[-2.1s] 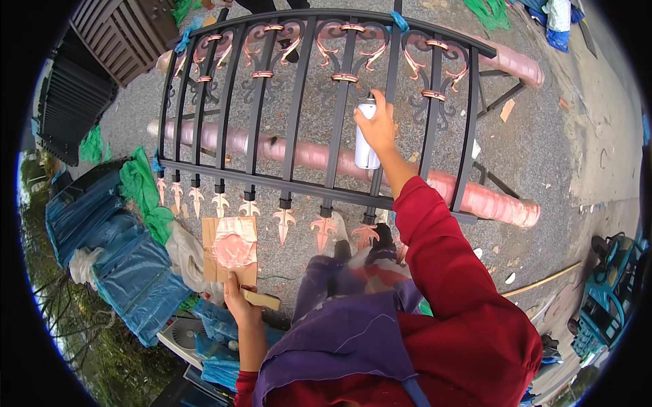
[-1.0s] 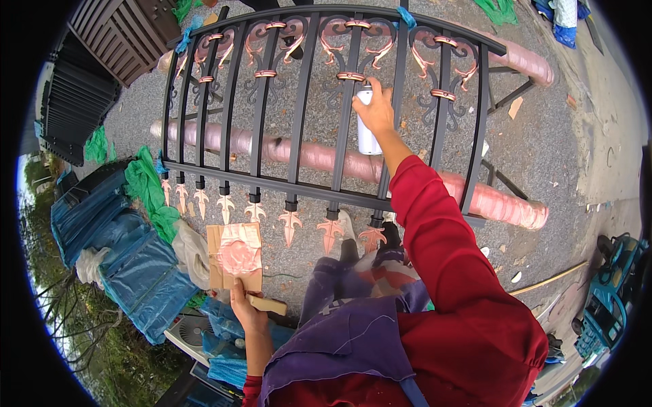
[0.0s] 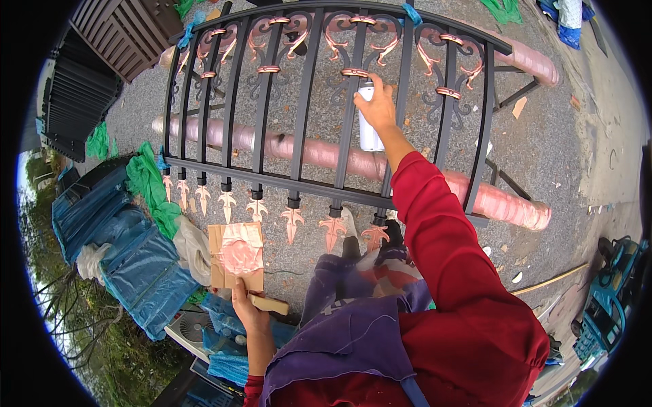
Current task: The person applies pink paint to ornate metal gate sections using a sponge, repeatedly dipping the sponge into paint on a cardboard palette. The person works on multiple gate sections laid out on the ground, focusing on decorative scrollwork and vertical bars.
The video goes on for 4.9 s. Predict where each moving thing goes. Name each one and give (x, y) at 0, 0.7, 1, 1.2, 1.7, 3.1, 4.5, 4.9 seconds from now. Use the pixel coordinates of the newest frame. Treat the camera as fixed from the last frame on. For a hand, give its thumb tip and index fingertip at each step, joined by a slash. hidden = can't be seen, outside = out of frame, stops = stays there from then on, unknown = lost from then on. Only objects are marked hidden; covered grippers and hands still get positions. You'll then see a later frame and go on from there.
white spray paint can: (371, 117) (373, 122) (376, 125) (382, 150) (417, 326) (424, 345) (288, 150) (267, 56)
cardboard palette with pink paint: (236, 256) (238, 255) (237, 255) (239, 249) (249, 190) (253, 310) (192, 316) (178, 299)
paint-stained yellow sponge: (269, 304) (270, 303) (270, 303) (271, 298) (273, 247) (297, 334) (225, 329) (210, 318)
left hand: (236, 280)/(242, 277) (237, 280)/(244, 280) (239, 280)/(245, 279) (240, 274)/(246, 274) (246, 216)/(251, 213) (263, 326)/(265, 321) (203, 328)/(208, 326) (188, 313)/(192, 311)
right hand: (356, 97)/(372, 75) (359, 101)/(376, 79) (362, 104)/(379, 80) (371, 125)/(387, 99) (429, 264)/(447, 242) (421, 289)/(430, 265) (282, 123)/(323, 87) (267, 64)/(301, 24)

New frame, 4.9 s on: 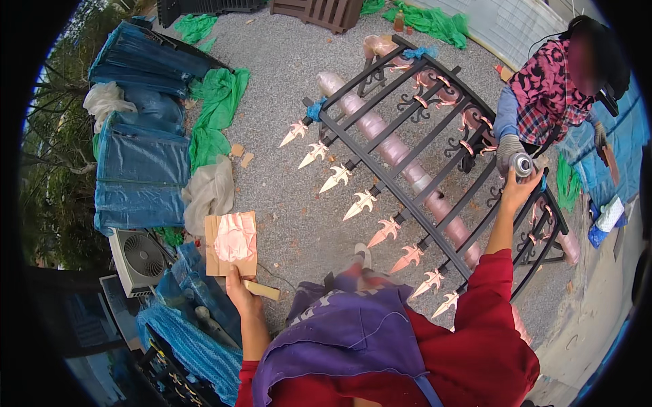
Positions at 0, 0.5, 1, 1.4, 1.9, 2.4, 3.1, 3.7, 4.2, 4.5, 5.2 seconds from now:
white spray paint can: (521, 166) (427, 60) stops
cardboard palette with pink paint: (231, 243) (229, 205) (211, 167) (194, 179) (217, 155) (301, 129) (417, 208) (379, 232) (327, 354) (310, 383) (325, 364)
paint-stained yellow sponge: (261, 290) (251, 251) (226, 211) (211, 221) (216, 197) (279, 178) (365, 198) (331, 216) (284, 313) (270, 341) (251, 375)
left hand: (232, 267)/(239, 268) (229, 226)/(234, 225) (206, 186)/(212, 186) (192, 199)/(197, 199) (208, 174)/(213, 180) (279, 141)/(280, 150) (398, 189)/(390, 191) (362, 214)/(357, 217) (315, 334)/(310, 329) (299, 365)/(301, 360) (311, 345)/(313, 343)
right hand: (512, 166)/(540, 169) (465, 216)/(469, 211) (340, 119)/(357, 87) (60, 285)/(63, 216) (161, 287)/(173, 174) (344, 250)/(362, 238) (293, 279)/(306, 287) (256, 277)/(270, 286) (237, 341)/(246, 347) (235, 361)/(243, 367) (243, 374)/(257, 370)

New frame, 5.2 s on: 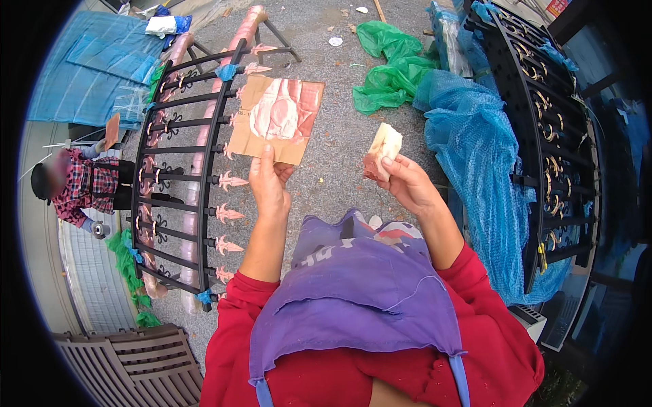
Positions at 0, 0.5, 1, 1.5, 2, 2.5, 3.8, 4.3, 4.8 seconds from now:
cardboard palette with pink paint: (276, 119) (302, 134) (312, 138) (314, 135) (311, 138) (313, 137) (312, 134) (312, 141) (314, 145)
paint-stained yellow sponge: (382, 153) (392, 141) (381, 141) (384, 148) (388, 149) (400, 136) (392, 141) (384, 149) (386, 151)
left hand: (267, 146)/(274, 147) (285, 161)/(295, 161) (298, 164)/(306, 166) (299, 164)/(304, 166) (301, 169)/(307, 170) (306, 163)/(311, 163) (304, 167)/(310, 164) (302, 170)/(309, 168) (305, 174)/(311, 174)
right hand: (387, 160)/(372, 155) (396, 146)/(381, 136) (375, 147)/(368, 132) (372, 156)/(375, 139) (375, 157)/(374, 140) (389, 146)/(386, 129) (382, 151)/(381, 134) (377, 154)/(373, 143) (377, 159)/(375, 148)

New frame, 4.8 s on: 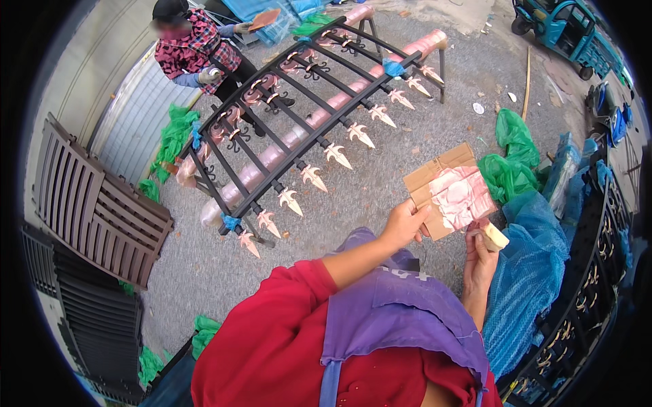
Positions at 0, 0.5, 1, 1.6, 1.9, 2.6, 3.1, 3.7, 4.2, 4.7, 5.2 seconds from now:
cardboard palette with pink paint: (450, 191) (448, 185) (444, 176) (349, 109) (418, 146) (523, 215) (547, 213) (573, 188) (585, 198) (594, 210) (599, 191)
paint-stained yellow sponge: (491, 235) (473, 234) (472, 232) (484, 241) (504, 231) (544, 265) (551, 264) (580, 231) (582, 232) (593, 248) (610, 234)
left hand: (429, 207)/(429, 209) (428, 201)/(429, 205) (426, 194)/(428, 198) (345, 128)/(346, 129) (405, 162)/(407, 166) (506, 225)/(502, 230) (535, 217)/(530, 219) (560, 186)/(558, 187) (575, 194)/(573, 195) (589, 206)/(585, 206) (594, 183)/(591, 185)
right hand: (482, 236)/(485, 227) (466, 237)/(471, 227) (464, 236)/(468, 226) (479, 244)/(482, 235) (504, 239)/(501, 226) (541, 270)/(542, 254) (545, 262)/(553, 260) (574, 228)/(581, 227) (578, 233)/(583, 234) (589, 247)/(593, 248) (610, 231)/(608, 232)

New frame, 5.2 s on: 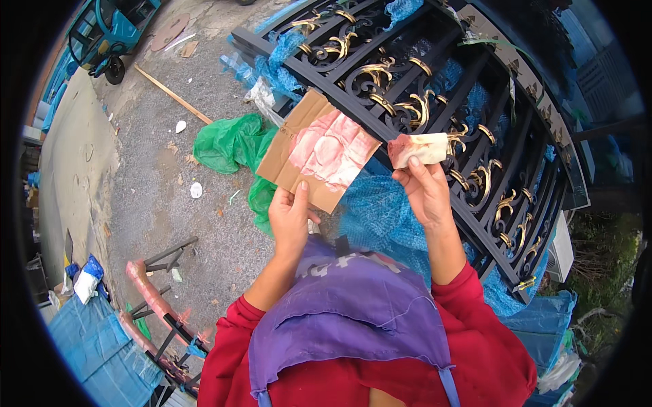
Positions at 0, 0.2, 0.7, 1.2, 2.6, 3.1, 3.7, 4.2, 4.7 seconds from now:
cardboard palette with pink paint: (320, 151) (301, 127) (282, 102) (314, 75) (341, 45) (228, 30) (225, 36) (227, 36) (231, 34)
paint-stained yellow sponge: (418, 150) (380, 137) (358, 98) (394, 78) (368, 62) (345, 13) (318, 16) (306, 29) (317, 12)
left hand: (303, 184)/(306, 180) (285, 160)/(289, 155) (266, 134)/(272, 132) (296, 103)/(300, 101) (321, 64)/(323, 64) (224, 45)/(232, 45) (219, 48)/(226, 50) (219, 47)/(227, 49) (224, 46)/(232, 47)
right hand: (414, 161)/(410, 143) (368, 149)/(373, 129) (361, 106)/(348, 98) (396, 83)/(388, 73) (370, 68)/(372, 55) (341, 18)/(345, 12) (324, 19)/(314, 14) (315, 26)/(305, 21) (320, 14)/(319, 8)

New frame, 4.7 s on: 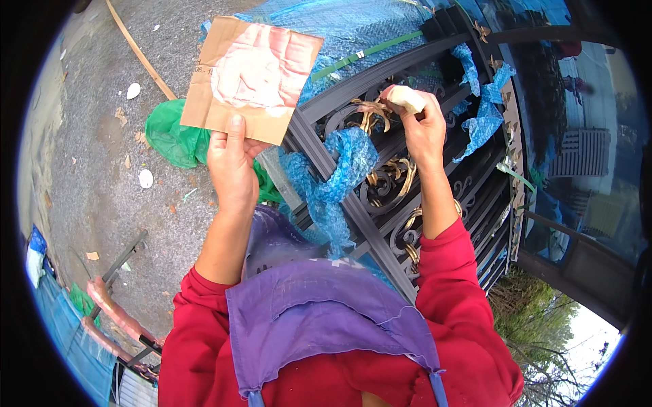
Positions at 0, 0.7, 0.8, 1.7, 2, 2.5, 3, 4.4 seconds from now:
cardboard palette with pink paint: (252, 80) (327, 96) (325, 94) (291, 75) (290, 75) (293, 76) (293, 76) (304, 77)
paint-stained yellow sponge: (402, 99) (366, 109) (374, 116) (382, 90) (378, 90) (393, 94) (380, 111) (328, 99)
left hand: (238, 116)/(247, 108) (310, 134)/(308, 123) (308, 135)/(306, 123) (281, 111)/(286, 107) (280, 114)/(284, 107) (280, 113)/(285, 106) (280, 112)/(285, 104) (292, 115)/(292, 104)
right hand: (404, 104)/(408, 94) (364, 129)/(372, 108) (371, 132)/(378, 113) (381, 107)/(391, 102) (380, 107)/(390, 103) (389, 112)/(397, 103) (392, 117)/(386, 104) (344, 106)/(347, 89)

